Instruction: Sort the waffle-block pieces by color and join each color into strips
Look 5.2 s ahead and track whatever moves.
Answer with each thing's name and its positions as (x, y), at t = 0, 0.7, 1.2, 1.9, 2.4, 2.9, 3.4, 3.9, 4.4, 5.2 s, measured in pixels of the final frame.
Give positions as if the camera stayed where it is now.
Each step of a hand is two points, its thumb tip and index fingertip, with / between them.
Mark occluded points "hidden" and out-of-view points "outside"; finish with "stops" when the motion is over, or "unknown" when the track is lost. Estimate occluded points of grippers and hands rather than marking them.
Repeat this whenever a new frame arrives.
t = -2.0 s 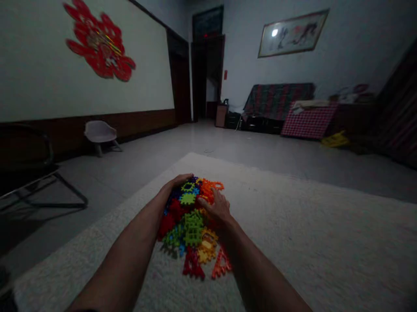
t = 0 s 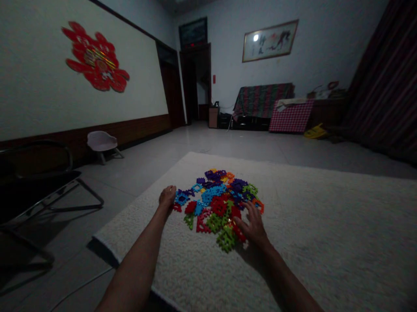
pile of colorful waffle blocks: (217, 204) (220, 200) (230, 200) (237, 205) (227, 208) (229, 208) (242, 211) (252, 208) (246, 208) (252, 208)
left hand: (174, 187)/(177, 189) (199, 190)/(198, 188) (217, 184)/(213, 178) (231, 171)/(232, 169) (210, 170)/(207, 171) (228, 170)/(228, 172) (246, 173)/(247, 178) (258, 177)/(260, 181) (202, 186)/(203, 185) (227, 180)/(227, 184)
right hand: (235, 216)/(241, 203) (227, 226)/(227, 207) (244, 216)/(245, 201) (267, 198)/(272, 191) (266, 196)/(269, 191) (238, 181)/(244, 174) (250, 181)/(252, 175) (277, 191)/(278, 184) (207, 240)/(205, 212) (235, 202)/(233, 202)

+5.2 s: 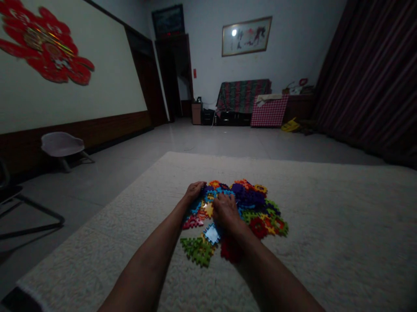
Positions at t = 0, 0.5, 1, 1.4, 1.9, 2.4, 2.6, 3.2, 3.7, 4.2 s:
pile of colorful waffle blocks: (233, 211) (241, 213) (249, 216) (245, 211) (254, 207) (252, 209) (249, 209) (252, 208) (255, 210) (257, 209)
right hand: (214, 207)/(213, 207) (254, 197)/(253, 196) (204, 253)/(203, 231) (193, 248)/(194, 232) (222, 223)/(219, 217) (256, 190)/(253, 188) (276, 200)/(272, 195) (277, 214)/(276, 209) (278, 212)/(275, 207) (275, 211)/(272, 208)

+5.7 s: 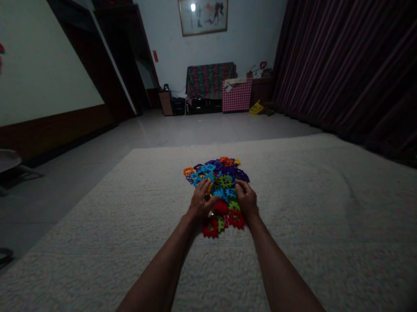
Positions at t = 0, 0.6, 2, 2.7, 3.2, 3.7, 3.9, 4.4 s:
left hand: (219, 197)/(213, 180) (220, 242)/(217, 197) (216, 206)/(218, 192) (214, 189)/(216, 189) (212, 166)/(209, 157) (200, 161)/(201, 161) (201, 161)/(203, 161) (202, 162)/(204, 161)
right hand: (237, 184)/(235, 181) (237, 183)/(234, 181) (236, 184)/(233, 181) (237, 183)/(233, 180) (242, 181)/(237, 179) (245, 184)/(241, 183) (248, 180)/(246, 181) (233, 156)/(233, 156)

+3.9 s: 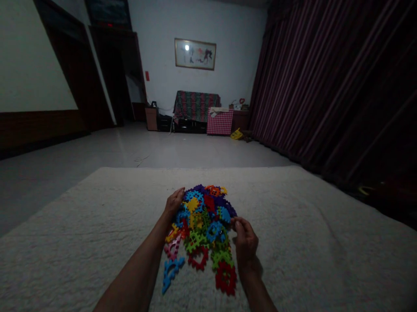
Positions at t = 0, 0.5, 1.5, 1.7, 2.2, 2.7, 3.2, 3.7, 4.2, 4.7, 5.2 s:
pile of colorful waffle blocks: (203, 224) (202, 224) (198, 230) (199, 228) (200, 228) (202, 228) (203, 224) (207, 223) (203, 220) (203, 217) (206, 216)
left hand: (185, 190)/(187, 189) (186, 191)/(188, 189) (185, 189)/(186, 189) (188, 189)/(190, 188) (181, 185)/(183, 184) (180, 184)/(185, 186) (178, 215)/(179, 210) (183, 201)/(187, 198) (237, 301)/(235, 256) (221, 265)/(222, 248) (208, 235)/(212, 229)
right hand: (237, 220)/(234, 218) (219, 185)/(219, 184) (204, 195)/(201, 187) (213, 187)/(212, 182) (219, 185)/(218, 184) (228, 188)/(226, 189) (226, 207)/(223, 202) (228, 206)/(224, 201) (232, 204)/(227, 202) stops

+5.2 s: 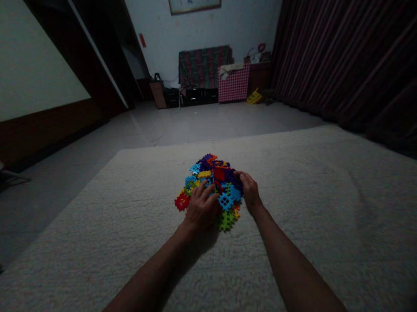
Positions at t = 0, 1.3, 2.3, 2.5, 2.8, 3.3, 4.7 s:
pile of colorful waffle blocks: (214, 186) (206, 191) (207, 192) stops
orange square frame piece: hidden (227, 202) (227, 202) (227, 203) (229, 202) (234, 203) (258, 173)
right hand: (240, 173)/(235, 173) (242, 173)/(238, 172) (234, 181)/(233, 178) (232, 192)/(233, 182) (233, 198)/(230, 183) (240, 199)/(229, 184) (262, 170)/(263, 163)

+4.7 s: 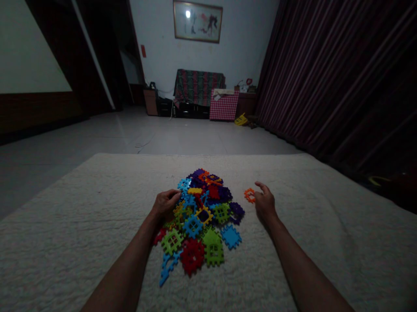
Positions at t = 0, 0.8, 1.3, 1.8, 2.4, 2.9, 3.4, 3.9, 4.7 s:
orange waffle piece: hidden hidden hidden hidden hidden hidden hidden (170, 214) (172, 204)
left hand: (181, 194)/(182, 196) (181, 194)/(181, 195) (179, 196)/(179, 200) (173, 217)/(177, 208) (173, 223)/(177, 216) (171, 217)/(174, 214) (171, 217)/(174, 210) (171, 218)/(172, 215) (169, 206)/(170, 202)
right hand: (255, 192)/(255, 184) (241, 212)/(238, 204) (237, 211)/(232, 207) (239, 214)/(233, 207) stops

